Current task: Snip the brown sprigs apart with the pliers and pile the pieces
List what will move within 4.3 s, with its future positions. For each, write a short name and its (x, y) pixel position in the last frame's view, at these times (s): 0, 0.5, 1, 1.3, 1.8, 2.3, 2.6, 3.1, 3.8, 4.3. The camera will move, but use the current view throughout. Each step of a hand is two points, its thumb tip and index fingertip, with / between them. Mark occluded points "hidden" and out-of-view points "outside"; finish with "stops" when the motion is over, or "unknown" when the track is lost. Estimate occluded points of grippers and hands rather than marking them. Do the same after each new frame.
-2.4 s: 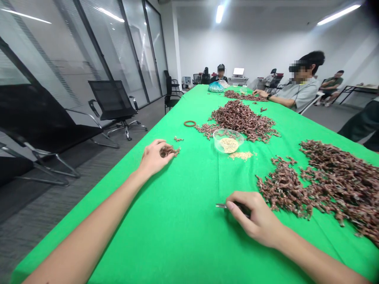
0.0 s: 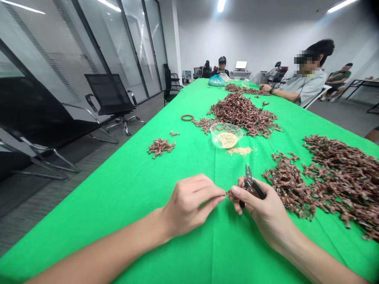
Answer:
black-handled pliers: (250, 184) (255, 183) (255, 184) (254, 182) (249, 183) (244, 191) (245, 188) (241, 197) (240, 196) (237, 202)
brown sprig: (230, 193) (231, 196) (232, 194) (233, 190) (230, 193) (226, 198) (223, 184) (217, 182) (220, 187) (215, 195)
left hand: (221, 201)/(227, 198) (217, 196)/(222, 199) (227, 236)/(226, 228) (202, 172)/(202, 184) (203, 180)/(205, 193) (226, 204)/(230, 202) (219, 187)/(223, 182) (218, 185)/(222, 183) (221, 192)/(225, 191) (219, 193)/(224, 202)
right hand: (234, 190)/(238, 188) (236, 194)/(243, 191) (235, 194)/(244, 191) (234, 187)/(241, 187) (231, 189)/(238, 192) (227, 199)/(231, 202) (250, 184)/(235, 191) (237, 201)/(236, 192) (236, 199)/(237, 190) (233, 204)/(235, 196)

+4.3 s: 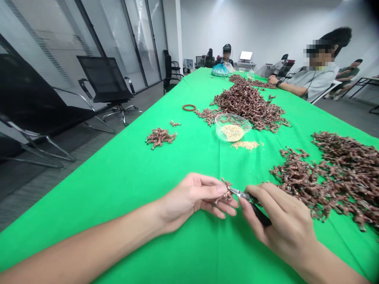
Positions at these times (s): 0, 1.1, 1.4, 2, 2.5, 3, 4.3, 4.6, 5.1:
black-handled pliers: (249, 200) (219, 174) (219, 179) (219, 178) (216, 183) (220, 191) (225, 192) (230, 190) (231, 190)
brown sprig: (226, 192) (201, 164) (201, 168) (201, 169) (201, 173) (199, 177) (201, 180) (200, 180) (203, 189)
left hand: (230, 189)/(235, 200) (208, 168)/(210, 165) (206, 173)/(208, 166) (208, 177)/(205, 165) (208, 181)/(212, 171) (211, 187)/(212, 176) (213, 195)/(214, 183) (213, 193)/(214, 184) (207, 179)/(217, 175)
right hand: (243, 202)/(246, 193) (214, 174)/(221, 178) (214, 179)/(216, 175) (219, 181)/(216, 195) (214, 185)/(213, 203) (214, 193)/(214, 202) (217, 195)/(216, 199) (225, 194)/(222, 186) (226, 193)/(227, 182)

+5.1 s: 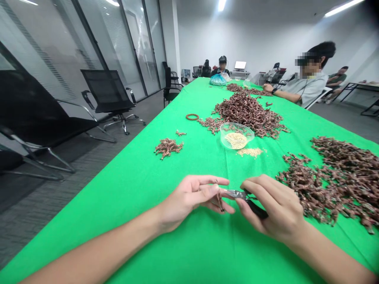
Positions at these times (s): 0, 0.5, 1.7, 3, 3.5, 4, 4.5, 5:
black-handled pliers: (245, 197) (240, 198) (238, 199) (244, 202) (233, 201) (244, 201) (244, 203) (243, 205)
brown sprig: (219, 198) (216, 198) (219, 195) (222, 191) (219, 191) (220, 188) (221, 189) (221, 192)
left hand: (222, 188)/(231, 184) (220, 188)/(226, 186) (222, 190)/(226, 184) (226, 199)/(225, 182) (225, 201)/(227, 184) (226, 200)/(223, 179) (226, 202)/(224, 182) (226, 204)/(226, 184)
right hand: (240, 201)/(240, 190) (237, 200)/(239, 192) (234, 200)/(237, 196) (238, 204)/(241, 193) (232, 207)/(239, 223) (239, 203)/(240, 195) (237, 205)/(242, 193) (238, 207)/(242, 198)

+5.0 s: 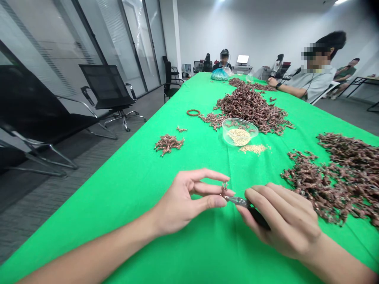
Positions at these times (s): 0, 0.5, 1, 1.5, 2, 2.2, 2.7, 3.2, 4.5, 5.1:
black-handled pliers: (248, 205) (238, 200) (237, 197) (242, 198) (240, 200) (239, 199) (235, 193) (232, 196) (234, 202) (232, 206)
brown sprig: (224, 191) (223, 189) (220, 183) (221, 186) (223, 187) (222, 187) (191, 152) (164, 139) hidden hidden
left hand: (230, 205)/(230, 182) (230, 205)/(230, 180) (225, 200)/(221, 174) (228, 204)/(224, 178) (229, 205)/(226, 179) (229, 205)/(225, 178) (199, 159)/(193, 150) (172, 143)/(168, 136) (237, 204)/(216, 217) (231, 205)/(205, 219)
right hand: (242, 207)/(247, 197) (236, 206)/(242, 220) (239, 200)/(242, 216) (237, 202)/(236, 207) (235, 207)/(239, 219) (233, 205)/(244, 221) (235, 197)/(239, 213) (232, 200)/(236, 216) (239, 205)/(240, 223) (235, 206)/(233, 223)

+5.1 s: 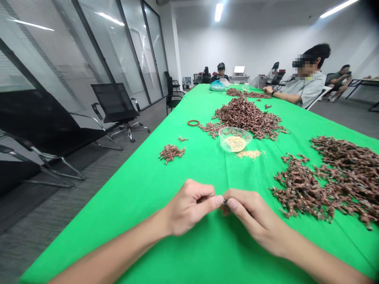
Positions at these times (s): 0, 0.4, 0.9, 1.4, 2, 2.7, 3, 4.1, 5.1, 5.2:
black-handled pliers: (225, 203) (226, 208) (225, 221) (224, 239) (237, 200) (232, 187) (233, 191) (232, 194) (229, 198) (229, 198)
brown sprig: hidden hidden hidden (289, 187) (226, 175) (215, 178) (216, 184) (216, 189) stops
left hand: (224, 201)/(203, 213) (226, 203)/(206, 220) (229, 171)/(227, 181) (298, 198)/(292, 192) (230, 187)/(229, 183) (218, 183)/(222, 182) (225, 198)/(228, 188) (228, 203)/(229, 192) (226, 208)/(227, 194) (225, 205)/(227, 191)
right hand: (227, 202)/(226, 217) (227, 203)/(229, 227) (230, 215)/(231, 240) (235, 239)/(229, 259) (243, 196)/(233, 215) (234, 187)/(238, 202) (233, 194)/(232, 197) (232, 197)/(231, 198) (227, 204)/(241, 219) (229, 202)/(241, 216)

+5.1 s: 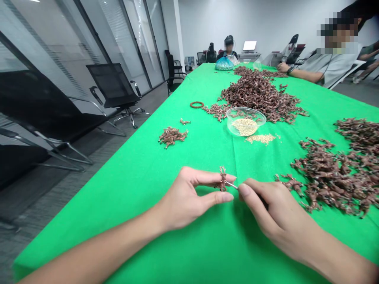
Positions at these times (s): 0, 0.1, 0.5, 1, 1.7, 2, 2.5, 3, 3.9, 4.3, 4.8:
black-handled pliers: (238, 188) (239, 187) (249, 182) (246, 186) (248, 182) (244, 187) (243, 190) (240, 190) (236, 191) (236, 191) (242, 193)
brown sprig: (223, 180) (223, 178) (215, 174) (220, 183) (221, 175) (220, 179) (220, 183) (219, 183) (222, 185) stops
left hand: (236, 200)/(236, 183) (234, 197)/(236, 180) (232, 190)/(227, 177) (238, 198)/(235, 194) (234, 186)/(228, 180) (239, 199)/(221, 181) (243, 209)/(215, 184) (242, 212)/(215, 183) (240, 195)/(217, 189) (236, 192)/(216, 192) (237, 191)/(216, 190)
right hand: (237, 194)/(253, 212) (239, 192)/(253, 209) (245, 186)/(245, 185) (241, 191)/(245, 185) (244, 187)/(246, 182) (242, 191)/(243, 188) (238, 196)/(239, 191) (239, 196)/(238, 192) (238, 198)/(233, 201) (239, 199)/(235, 203) (243, 201)/(231, 191)

